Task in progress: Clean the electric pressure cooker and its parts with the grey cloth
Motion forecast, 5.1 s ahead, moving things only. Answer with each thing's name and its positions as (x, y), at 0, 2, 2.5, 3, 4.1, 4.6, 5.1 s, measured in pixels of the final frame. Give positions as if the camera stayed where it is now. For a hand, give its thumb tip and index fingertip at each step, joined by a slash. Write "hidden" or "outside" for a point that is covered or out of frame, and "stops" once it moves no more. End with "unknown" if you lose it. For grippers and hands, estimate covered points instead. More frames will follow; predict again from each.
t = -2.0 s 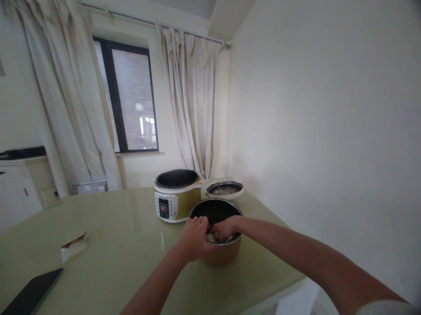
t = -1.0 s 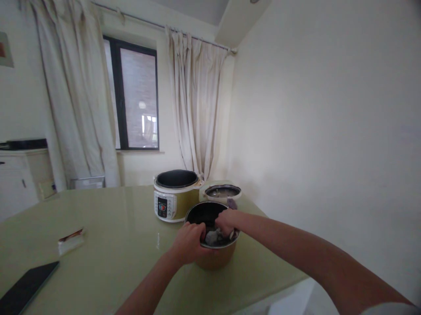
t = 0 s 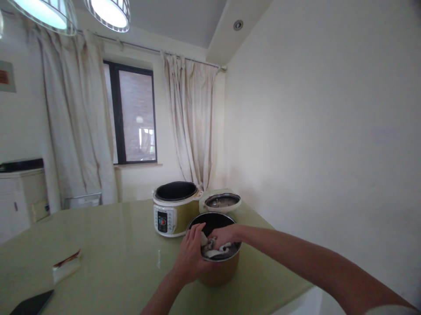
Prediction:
grey patterned cloth: (214, 248) (219, 251) (209, 227) (210, 244) (202, 221) (215, 234) (229, 249)
copper-coloured inner pot: (215, 250) (214, 249) (213, 248) (216, 251) (215, 249) (222, 256) (222, 251)
left hand: (218, 259)/(208, 226) (214, 264)/(203, 248) (215, 264)/(202, 261) (217, 263)/(207, 225) (218, 267)/(204, 266) (223, 274)/(214, 237) (221, 268)/(211, 261)
right hand: (213, 252)/(208, 253) (215, 251)/(215, 250) (207, 239)/(207, 240) (200, 246)/(197, 250) (203, 241)/(203, 243) unknown

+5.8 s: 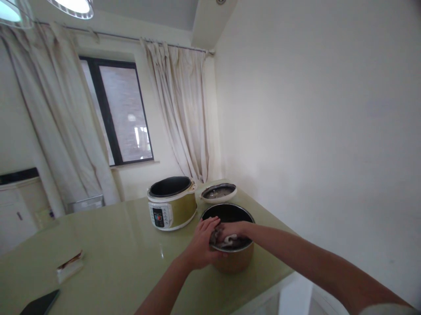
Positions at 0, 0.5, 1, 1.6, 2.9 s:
grey patterned cloth: (238, 230) (248, 225) (258, 205) (224, 186) (172, 216)
copper-coloured inner pot: (230, 239) (245, 222) stops
green and white pressure cooker body: (172, 203) (172, 203) (173, 204) (176, 222) (177, 231)
left hand: (226, 258)/(220, 220) (250, 237)/(236, 201) (186, 199)/(179, 189) (177, 227)/(174, 217) (156, 209)/(156, 202)

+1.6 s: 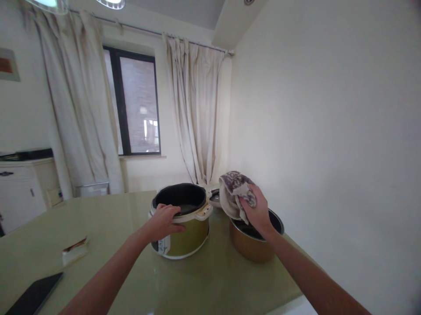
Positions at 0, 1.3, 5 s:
grey patterned cloth: (236, 192) (178, 215) (202, 206)
green and white pressure cooker body: (182, 221) (180, 231) (183, 230)
left hand: (183, 227)/(180, 217) (163, 206)/(163, 199) (164, 203)/(170, 194)
right hand: (241, 195)/(242, 185) (168, 218)/(169, 219) (194, 208)/(196, 200)

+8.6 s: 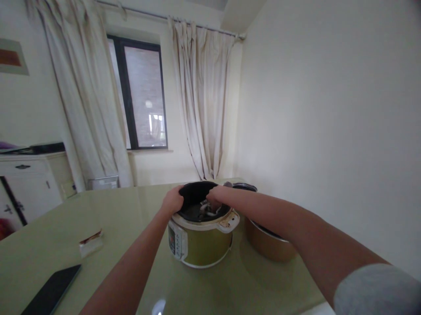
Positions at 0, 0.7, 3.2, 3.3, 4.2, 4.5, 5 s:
grey patterned cloth: (202, 191) (218, 209) (206, 210) (205, 210) (216, 205) (207, 207) (188, 211)
green and white pressure cooker body: (201, 226) (202, 226) (207, 227) (208, 228) (211, 222) (210, 224) (205, 225)

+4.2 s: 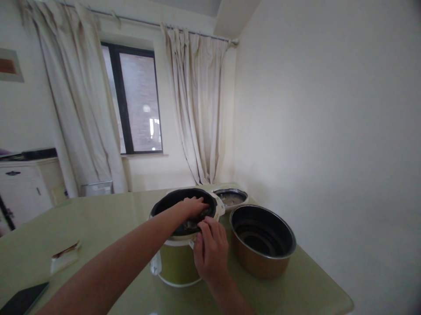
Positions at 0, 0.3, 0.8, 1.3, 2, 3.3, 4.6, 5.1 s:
grey patterned cloth: (201, 215) (190, 218) (167, 223) (202, 195) (175, 228) (188, 221) (186, 224) (182, 226)
green and white pressure cooker body: (184, 238) (183, 241) (178, 242) (179, 240) (169, 246) (165, 252) (164, 250) (178, 246)
right hand: (201, 235)/(197, 227) (201, 234)/(197, 226) (201, 231)/(195, 225) (194, 235)/(195, 228) (191, 228)/(191, 228) (198, 227)/(194, 228) (198, 226)/(194, 228) (195, 238)/(195, 233)

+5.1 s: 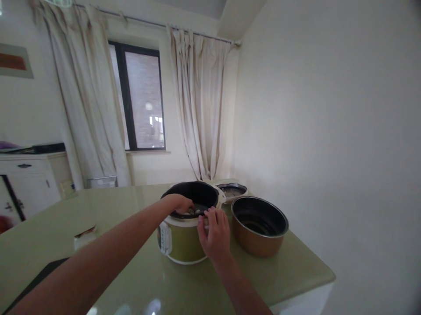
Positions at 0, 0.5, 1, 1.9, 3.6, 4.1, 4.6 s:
grey patterned cloth: (189, 212) (193, 210) (196, 208) (200, 210) (184, 191) (189, 209) hidden
right hand: (203, 217)/(203, 214) (202, 219)/(202, 216) (201, 223)/(203, 215) (201, 223)/(203, 215) (190, 197)/(190, 199) (191, 215)/(192, 213) unknown

